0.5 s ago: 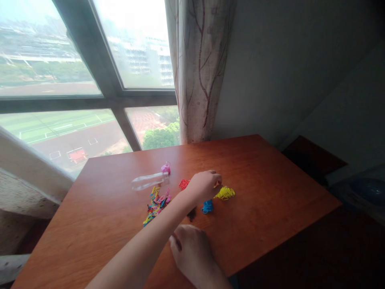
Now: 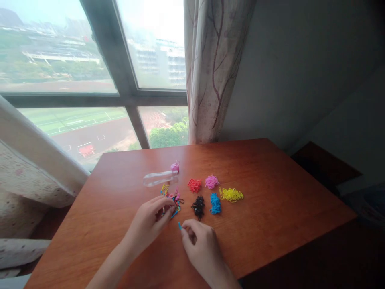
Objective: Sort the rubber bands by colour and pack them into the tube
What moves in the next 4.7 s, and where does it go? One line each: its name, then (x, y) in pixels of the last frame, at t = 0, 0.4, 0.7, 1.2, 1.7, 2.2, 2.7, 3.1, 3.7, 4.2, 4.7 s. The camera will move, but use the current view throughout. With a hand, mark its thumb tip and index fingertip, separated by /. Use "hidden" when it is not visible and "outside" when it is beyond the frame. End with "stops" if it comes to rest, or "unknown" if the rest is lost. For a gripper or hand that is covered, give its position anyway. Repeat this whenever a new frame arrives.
blue rubber band: (180, 226) (186, 222) (217, 210) (221, 203) hidden hidden hidden hidden hidden hidden hidden
yellow rubber band: hidden hidden hidden hidden hidden (160, 216) (163, 220) (163, 220) (165, 219) (164, 220) (174, 217)
left hand: (173, 207)/(176, 210) (163, 217)/(167, 219) (163, 218)/(168, 218) (163, 217)/(167, 218) (161, 217)/(164, 218) (155, 219)/(154, 222) (157, 222)/(160, 226) (156, 224)/(158, 227) (155, 225)/(161, 226) (155, 225)/(162, 225) (167, 217)/(171, 218)
right hand: (186, 230)/(182, 233) (190, 226)/(187, 232) (219, 212)/(217, 216) (224, 206)/(222, 210) (224, 205)/(220, 206) (191, 225)/(185, 228) (184, 232)/(179, 236) stops

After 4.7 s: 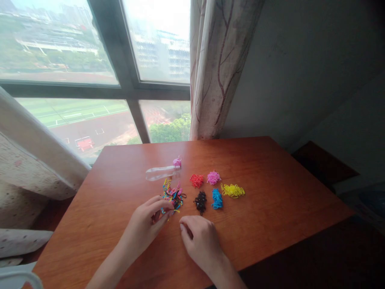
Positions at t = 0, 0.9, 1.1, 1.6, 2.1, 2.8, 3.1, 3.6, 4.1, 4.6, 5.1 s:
yellow rubber band: (176, 211) (231, 184) hidden hidden hidden hidden hidden hidden hidden hidden hidden
blue rubber band: hidden hidden hidden hidden hidden (173, 212) (181, 211) (182, 216) (217, 207) (221, 206) hidden
left hand: (169, 211)/(174, 212) (230, 187)/(232, 185) (210, 188)/(214, 187) (189, 189)/(191, 192) (162, 210)/(164, 212) (162, 216)/(163, 217) stops
right hand: (186, 226)/(181, 230) (187, 228)/(183, 232) (186, 226)/(182, 231) (187, 227)/(180, 229) (185, 224)/(181, 229) (179, 215)/(176, 217) (188, 214)/(184, 217) (189, 216)/(186, 221) (222, 213)/(219, 214) (227, 208)/(223, 208) (222, 209)/(218, 209)

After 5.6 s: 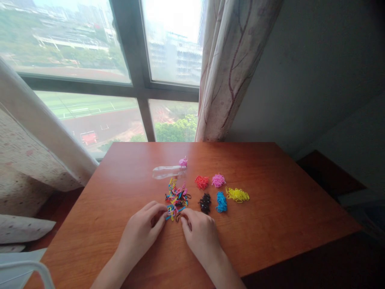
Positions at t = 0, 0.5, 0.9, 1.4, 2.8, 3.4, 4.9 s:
black rubber band: (178, 218) (178, 218) (177, 218) (197, 211) hidden hidden hidden
blue rubber band: hidden hidden hidden hidden hidden (172, 217) (183, 214)
left hand: (166, 215)/(168, 216) (165, 219)/(168, 221) (165, 220)/(167, 222) (165, 220)/(168, 222) (165, 219)/(167, 222) (165, 219)/(167, 222) (176, 214)/(179, 217)
right hand: (186, 219)/(181, 218) (185, 218)/(181, 218) (185, 218)/(182, 220) (203, 212)/(200, 215) (174, 223)/(175, 222) (187, 220)/(184, 225) (237, 204)/(235, 205)

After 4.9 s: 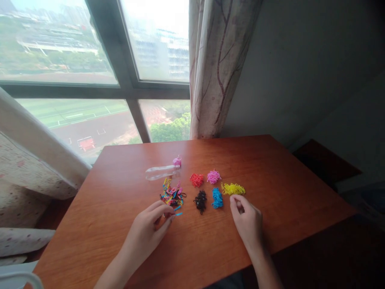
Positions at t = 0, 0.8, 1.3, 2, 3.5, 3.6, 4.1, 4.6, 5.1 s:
pink rubber band: hidden hidden hidden (167, 213) (170, 216) (180, 208) (216, 174) hidden hidden
left hand: (170, 215)/(174, 217) (216, 189)/(217, 192) (198, 192)/(200, 195) (162, 217)/(164, 216) (162, 219)/(164, 219) (162, 219)/(164, 220) (162, 218)/(165, 218) (162, 218)/(165, 218) (163, 219)/(163, 221)
right hand: (233, 200)/(231, 200) (229, 206)/(224, 206) (229, 205)/(225, 207) (191, 217)/(187, 224) (176, 215)/(173, 218) (188, 205)/(184, 208) (219, 174)/(219, 176) (218, 176)/(216, 179) (189, 221)/(184, 226)

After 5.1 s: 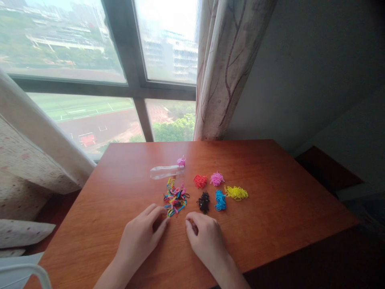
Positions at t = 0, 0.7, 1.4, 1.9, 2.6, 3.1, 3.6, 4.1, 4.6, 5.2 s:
yellow rubber band: (170, 213) (170, 213) (173, 216) (191, 208) (245, 195) hidden hidden hidden hidden hidden
blue rubber band: hidden hidden hidden (173, 217) (173, 214) (171, 214) (208, 206) (225, 196) hidden hidden
left hand: (166, 218)/(166, 220) (166, 218)/(167, 220) (165, 220)/(169, 221) (168, 219)/(172, 215) (169, 218)/(171, 218) (166, 218)/(168, 220) (202, 206)/(204, 210) (224, 194)/(222, 197) (220, 193)/(220, 195) (184, 203)/(188, 204)
right hand: (192, 222)/(187, 227) (191, 223)/(187, 228) (180, 218)/(177, 223) (199, 214)/(195, 218) (249, 197)/(247, 198) (234, 200)/(231, 200) (218, 220)/(214, 225) (218, 222)/(213, 226) (218, 222)/(213, 226) (214, 219)/(210, 223)

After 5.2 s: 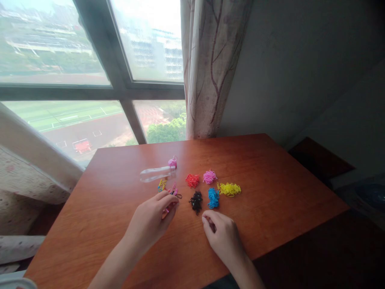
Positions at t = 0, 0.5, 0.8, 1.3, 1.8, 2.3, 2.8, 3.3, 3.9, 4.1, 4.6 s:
red rubber band: hidden (169, 214) (169, 216) (173, 217) (183, 214) (199, 186) hidden hidden hidden hidden hidden
black rubber band: hidden hidden hidden hidden hidden hidden hidden hidden (162, 211) (161, 211) (170, 207)
left hand: (174, 205)/(179, 206) (159, 221)/(163, 223) (159, 221)/(163, 222) (160, 221)/(163, 222) (160, 221)/(163, 222) (160, 220)/(163, 222) (160, 221)/(164, 223) (156, 218)/(160, 218) (157, 216)/(159, 214) (157, 216)/(159, 216) (164, 209)/(166, 209)
right hand: (207, 218)/(203, 223) (172, 222)/(172, 224) (174, 219)/(171, 223) (177, 221)/(174, 224) (187, 217)/(183, 221) (202, 190)/(200, 191) (198, 183)/(197, 187) (185, 222)/(182, 229) (186, 225)/(183, 230) stops

